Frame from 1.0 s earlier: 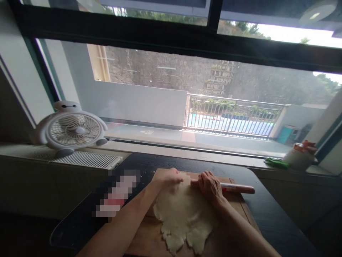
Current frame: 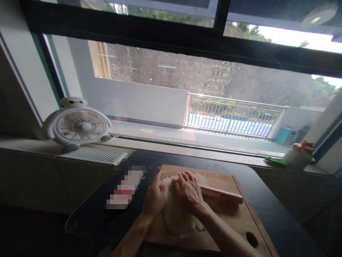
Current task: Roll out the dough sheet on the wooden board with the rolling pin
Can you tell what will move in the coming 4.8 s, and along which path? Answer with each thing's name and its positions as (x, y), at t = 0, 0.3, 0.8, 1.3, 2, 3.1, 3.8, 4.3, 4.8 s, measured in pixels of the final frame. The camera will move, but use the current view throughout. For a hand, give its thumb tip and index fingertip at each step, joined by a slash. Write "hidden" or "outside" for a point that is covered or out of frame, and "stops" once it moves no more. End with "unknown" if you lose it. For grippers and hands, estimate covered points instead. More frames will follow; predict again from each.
pale dough sheet: (181, 208) (185, 206) (182, 209) (184, 207) (181, 207) (192, 199) (190, 206) stops
wooden rolling pin with red label: (209, 191) (206, 182) (207, 189) (206, 184) (206, 187) (232, 187) (219, 189) (215, 182) (210, 175)
left hand: (165, 184)/(164, 172) (165, 184)/(165, 172) (165, 185)/(165, 172) (165, 184)/(165, 172) (166, 184)/(166, 173) (180, 178)/(178, 183) (171, 188)/(170, 174) stops
right hand: (178, 182)/(178, 176) (183, 164)/(183, 165) (179, 177)/(179, 174) (181, 170)/(181, 172) (179, 177)/(179, 172) (213, 177)/(211, 178) (195, 178)/(193, 175) (192, 169)/(192, 175) (187, 160)/(187, 168)

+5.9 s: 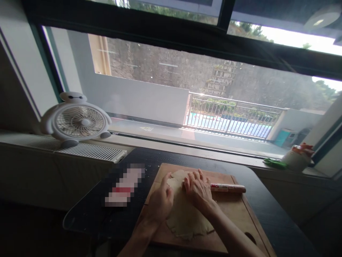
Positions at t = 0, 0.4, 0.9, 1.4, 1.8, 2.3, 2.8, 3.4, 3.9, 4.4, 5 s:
pale dough sheet: (188, 206) (190, 202) (189, 205) (186, 206) (189, 203) (189, 205) (186, 208) (186, 207) (188, 200) (192, 199) (185, 203)
wooden rolling pin with red label: (214, 187) (212, 178) (214, 182) (214, 187) (213, 180) (214, 184) (213, 189) (214, 188) (222, 190) (225, 187) (213, 189)
left hand: (170, 188)/(171, 174) (171, 188)/(171, 174) (170, 188)/(170, 173) (170, 188)/(171, 174) (171, 188)/(172, 173) (170, 189)/(171, 174) (170, 189)/(171, 173) (170, 182)/(167, 170) (185, 169)/(180, 172) (177, 173)/(175, 174) (166, 179)/(164, 170)
right hand: (187, 179)/(188, 177) (188, 163)/(188, 166) (188, 167)/(188, 167) (185, 176)/(186, 170) (185, 165)/(187, 169) (184, 167)/(186, 165) (180, 180)/(181, 170) (184, 178)/(184, 178) (205, 177)/(204, 182) (209, 172)/(208, 179) (181, 166)/(182, 170)

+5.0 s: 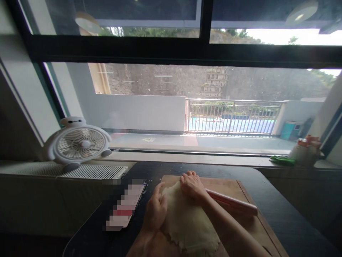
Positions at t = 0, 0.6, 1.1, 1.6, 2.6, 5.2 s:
pale dough sheet: (189, 216) (188, 216) (189, 218) (187, 218) (187, 218) (190, 209)
wooden rolling pin with red label: (218, 197) (218, 196) (216, 189) (218, 195) (209, 181) (202, 195)
left hand: (166, 193)/(164, 182) (165, 193)/(165, 183) (166, 194)/(166, 183) (167, 194)/(166, 182) (166, 195)/(166, 183) (189, 182)/(189, 174)
right hand: (182, 176)/(184, 180) (186, 172)/(187, 178) (189, 173)/(191, 181) (193, 185)/(194, 191) (187, 169)/(188, 173) unknown

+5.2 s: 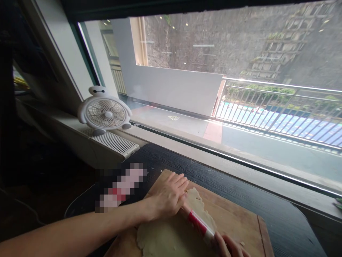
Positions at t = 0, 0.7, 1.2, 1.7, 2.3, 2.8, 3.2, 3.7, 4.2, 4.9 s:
pale dough sheet: (175, 228) (175, 228) (175, 228) (175, 228) (175, 228) (175, 228) (175, 228) (175, 239) (185, 235) (184, 233)
wooden rolling pin with red label: (198, 222) (200, 231) (186, 211) (181, 222) (181, 219) (174, 204) (208, 211) (218, 196) (229, 209) (242, 214)
left hand: (187, 197)/(192, 184) (190, 203)/(194, 189) (163, 220)/(168, 216) (163, 234)/(168, 216) (158, 233)/(165, 216) (154, 199)/(156, 204) (176, 184)/(172, 188) (175, 187)/(175, 188) (193, 192)/(193, 194) (194, 197)/(194, 196)

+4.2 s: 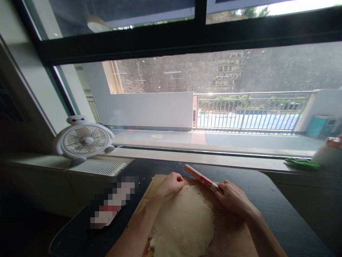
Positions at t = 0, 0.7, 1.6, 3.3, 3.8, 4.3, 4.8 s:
wooden rolling pin with red label: (214, 187) (223, 186) (203, 177) stops
left hand: (183, 183)/(183, 186) (184, 186)/(184, 187) (182, 184)/(181, 189) (179, 181)/(180, 187) (178, 182)/(174, 188) (176, 185)/(174, 191) (183, 187)/(183, 193)
right hand: (218, 190)/(218, 193) (208, 178)/(210, 176) (201, 178)/(198, 175) (185, 178)/(184, 180) (178, 179)/(175, 179) (189, 172)/(189, 175) (194, 181)/(192, 180)

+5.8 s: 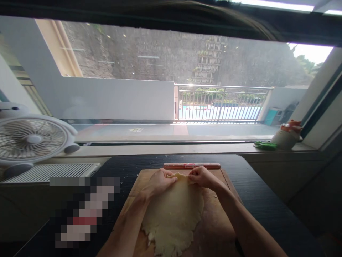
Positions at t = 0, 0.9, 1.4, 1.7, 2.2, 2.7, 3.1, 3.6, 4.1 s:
pale dough sheet: (173, 212) (172, 214) (159, 216) (159, 222) (160, 221) (159, 221) (159, 219) (160, 222) (160, 222)
left hand: (178, 178)/(174, 185) (180, 179)/(179, 183) (151, 181)/(147, 183) (170, 193)/(173, 178) (154, 190)/(155, 179) (168, 190)/(169, 177) (165, 182)/(164, 183) (176, 178)/(178, 180) (175, 177)/(179, 180)
right hand: (190, 178)/(189, 181) (194, 179)/(193, 182) (194, 183)/(193, 186) (194, 185)/(191, 186) (193, 185)/(192, 185) (194, 184)/(192, 185) (193, 181)/(190, 183) (186, 176)/(183, 178) (176, 176)/(176, 177)

